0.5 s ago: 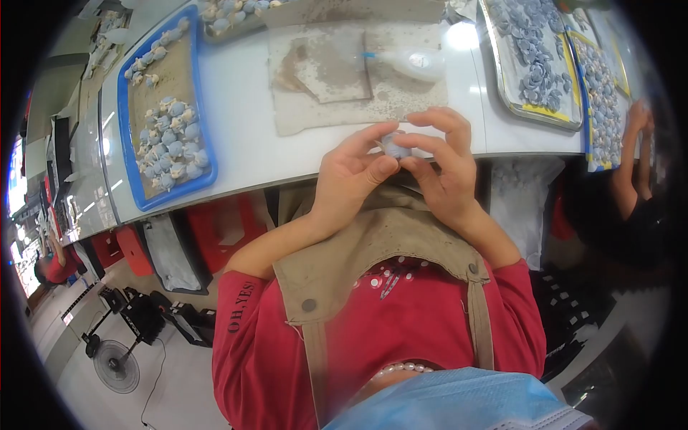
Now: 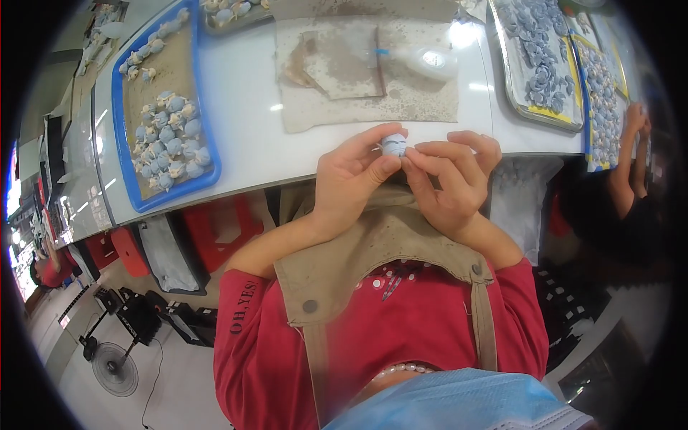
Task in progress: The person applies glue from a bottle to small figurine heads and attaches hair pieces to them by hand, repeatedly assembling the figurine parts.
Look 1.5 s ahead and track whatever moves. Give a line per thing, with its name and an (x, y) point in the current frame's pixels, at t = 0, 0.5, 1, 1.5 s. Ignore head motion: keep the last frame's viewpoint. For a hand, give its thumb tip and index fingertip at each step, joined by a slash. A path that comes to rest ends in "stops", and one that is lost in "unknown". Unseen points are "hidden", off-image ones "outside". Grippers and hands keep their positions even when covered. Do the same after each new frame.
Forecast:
small figurine head with light blue hair: (393, 146) (414, 160) (411, 158) (421, 175)
left hand: (394, 158)/(396, 128) (415, 170)/(421, 144) (412, 168)/(417, 141) (421, 188)/(429, 161)
right hand: (415, 161)/(419, 157) (430, 165)/(443, 160) (429, 166)/(443, 159) (421, 190)/(408, 149)

